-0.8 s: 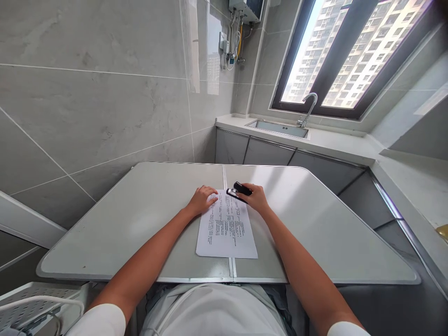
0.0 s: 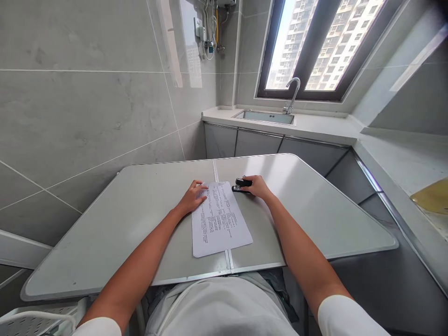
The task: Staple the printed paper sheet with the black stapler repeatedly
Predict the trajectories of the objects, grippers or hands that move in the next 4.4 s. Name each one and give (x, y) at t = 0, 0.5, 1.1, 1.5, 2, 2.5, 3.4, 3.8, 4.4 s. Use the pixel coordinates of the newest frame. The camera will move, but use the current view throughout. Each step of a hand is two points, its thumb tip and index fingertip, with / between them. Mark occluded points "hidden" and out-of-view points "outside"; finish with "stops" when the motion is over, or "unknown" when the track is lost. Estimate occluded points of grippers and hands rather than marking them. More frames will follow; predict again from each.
printed white paper sheet: (219, 219) (216, 224) (214, 227) (214, 230) (215, 230) (214, 231) (215, 232) (215, 230) (215, 227)
right hand: (242, 188)/(240, 183) (240, 190)/(238, 185) (238, 189)/(235, 184) (237, 187)/(232, 184) (236, 187)/(231, 184) (236, 188)/(230, 186) (237, 189)/(234, 192) (236, 188)/(233, 183) (245, 190)/(246, 186)

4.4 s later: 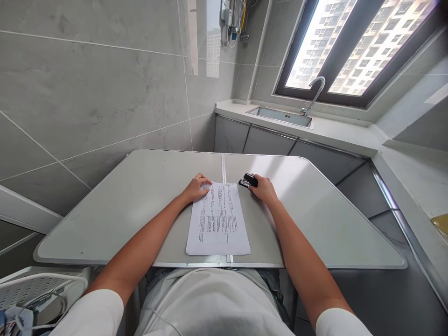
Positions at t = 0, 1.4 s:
black stapler: (249, 181) (258, 195)
printed white paper sheet: (218, 219) (254, 215)
left hand: (209, 189)/(212, 185) (200, 182)/(203, 181)
right hand: (252, 188)/(253, 184) (258, 204)/(255, 196)

